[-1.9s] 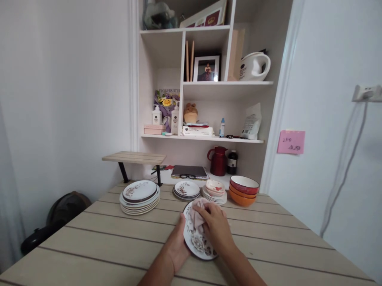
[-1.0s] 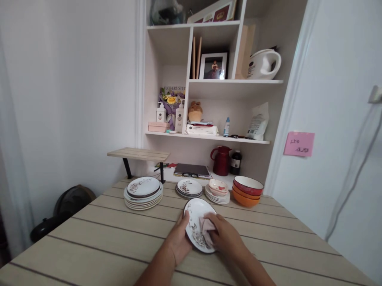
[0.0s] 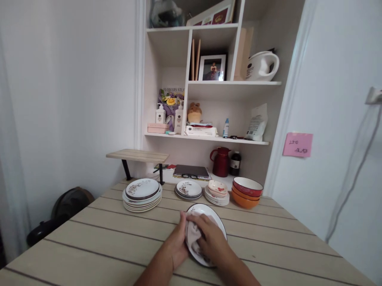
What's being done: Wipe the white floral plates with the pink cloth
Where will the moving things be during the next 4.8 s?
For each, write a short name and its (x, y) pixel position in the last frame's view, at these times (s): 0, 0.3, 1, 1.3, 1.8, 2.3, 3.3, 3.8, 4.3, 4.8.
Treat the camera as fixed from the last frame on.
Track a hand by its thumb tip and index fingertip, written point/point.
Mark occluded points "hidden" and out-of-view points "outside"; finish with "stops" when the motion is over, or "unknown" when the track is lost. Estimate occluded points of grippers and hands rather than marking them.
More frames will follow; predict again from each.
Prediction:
pink cloth: (193, 234) (205, 218) (206, 223) (194, 238) (213, 214) (196, 214) (206, 228) (194, 221) (191, 233) (201, 234)
left hand: (185, 212)/(206, 217) (188, 213)/(206, 215) (189, 213)/(201, 211) (185, 211)/(205, 216) (196, 220)/(199, 213) (204, 233)/(202, 216) (184, 210)/(202, 212) stops
right hand: (203, 238)/(188, 219) (213, 224)/(204, 207) (218, 232)/(203, 213) (203, 242)/(187, 223) (221, 221)/(215, 204) (200, 225)/(186, 215) (210, 231)/(201, 214) (205, 227)/(196, 207) (200, 234)/(189, 229) (212, 238)/(201, 232)

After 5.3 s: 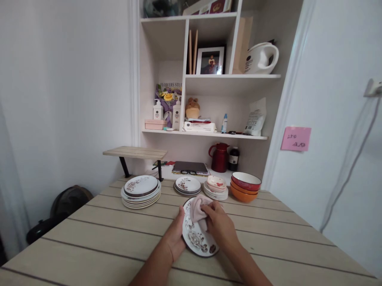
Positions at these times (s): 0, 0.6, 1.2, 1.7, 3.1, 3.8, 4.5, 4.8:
pink cloth: (200, 210) (196, 208) (191, 221) (195, 235) (193, 234) (191, 230) (192, 230) (205, 214)
right hand: (210, 217)/(200, 209) (204, 216)/(195, 210) (201, 224)/(191, 215) (204, 241)/(196, 234) (202, 239)/(191, 228) (200, 234)/(189, 218) (201, 228)/(192, 214) (216, 219)/(206, 201)

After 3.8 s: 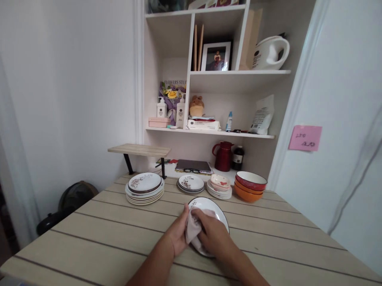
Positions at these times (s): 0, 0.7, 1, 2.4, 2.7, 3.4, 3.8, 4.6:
pink cloth: (195, 227) (196, 228) (209, 212) (198, 225) (203, 217) (204, 209) (196, 220) (193, 212)
right hand: (204, 232)/(193, 215) (205, 226)/(196, 212) (220, 217)/(209, 200) (197, 239)/(195, 228) (204, 223)/(203, 214) (204, 220)/(201, 211) (196, 231)/(191, 218) (196, 227)/(189, 212)

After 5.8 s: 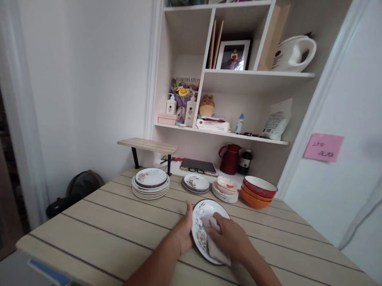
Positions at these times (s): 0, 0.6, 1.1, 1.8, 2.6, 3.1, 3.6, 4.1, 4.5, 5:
white floral plate with dark rim: (213, 232) (213, 230) (213, 230) (211, 227) (212, 228) (211, 227) (212, 228) (214, 228) (212, 228) (205, 219)
pink cloth: (214, 238) (215, 220) (198, 222) (200, 229) (201, 232) (213, 236) (213, 211) (208, 220) (212, 214) (208, 206)
left hand: (191, 202)/(215, 213) (191, 201)/(214, 209) (190, 200)/(211, 208) (192, 201)/(213, 209) (193, 201)/(213, 211) (193, 201)/(214, 211) (194, 201)/(211, 209) (195, 202)/(211, 210) (202, 208)/(204, 203) (197, 205)/(198, 199)
right hand: (210, 229)/(211, 227) (214, 222)/(212, 214) (201, 232)/(194, 215) (202, 233)/(195, 216) (201, 230)/(193, 215) (211, 237)/(209, 230) (215, 216)/(210, 206) (201, 225)/(195, 212) (228, 209)/(226, 191) (217, 211)/(207, 211)

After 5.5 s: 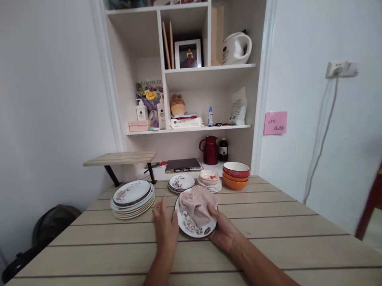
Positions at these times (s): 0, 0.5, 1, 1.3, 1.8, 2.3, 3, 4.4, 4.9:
white floral plate with dark rim: (196, 213) (192, 224) (197, 212) (195, 218) (200, 210) (193, 220) (191, 223) (201, 213) (197, 218)
pink cloth: (198, 204) (196, 209) (202, 215) (187, 204) (203, 212) (196, 211) (191, 207) (202, 217) (194, 212)
left hand: (171, 209)/(165, 196) (196, 223)/(196, 204) (203, 225)/(202, 218) (190, 215)/(189, 205) (200, 226)/(209, 214) (199, 225)/(203, 207) (195, 218)/(195, 203) (206, 227)/(206, 212) (199, 225)/(198, 208)
right hand: (205, 204)/(195, 207) (205, 200)/(190, 206) (214, 195)/(196, 202) (209, 198)/(194, 204) (215, 195)/(198, 201) (208, 200)/(193, 206) (205, 201)/(191, 207) (213, 197)/(200, 205) (209, 199)/(196, 208)

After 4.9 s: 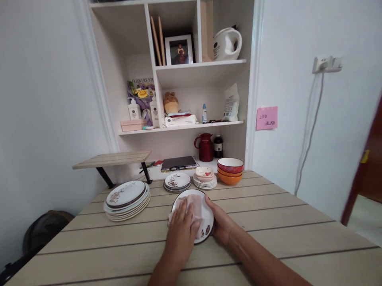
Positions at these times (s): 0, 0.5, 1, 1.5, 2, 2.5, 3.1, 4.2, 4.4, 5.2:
white floral plate with dark rim: (193, 216) (196, 211) (191, 219) (199, 208) (190, 219) (194, 214) (191, 220) (191, 221) (196, 213) (191, 220)
pink cloth: (190, 210) (192, 210) (182, 206) (192, 212) (186, 212) (186, 209) (202, 225) (202, 225) (204, 218) (185, 208)
left hand: (195, 222)/(193, 205) (196, 219)/(197, 208) (190, 216)/(188, 203) (197, 219)/(198, 209) (193, 219)/(195, 206) (190, 215)/(190, 206) (205, 229)/(209, 216) (206, 231)/(209, 214) (202, 225)/(207, 215) (187, 215)/(188, 199)
right hand: (204, 196)/(192, 206) (208, 194)/(194, 200) (203, 196)/(190, 205) (210, 192)/(197, 198) (201, 198)/(189, 205) (206, 195)/(193, 203) (203, 196)/(189, 207) (203, 196)/(188, 207) (209, 191)/(193, 201) (202, 195)/(189, 203)

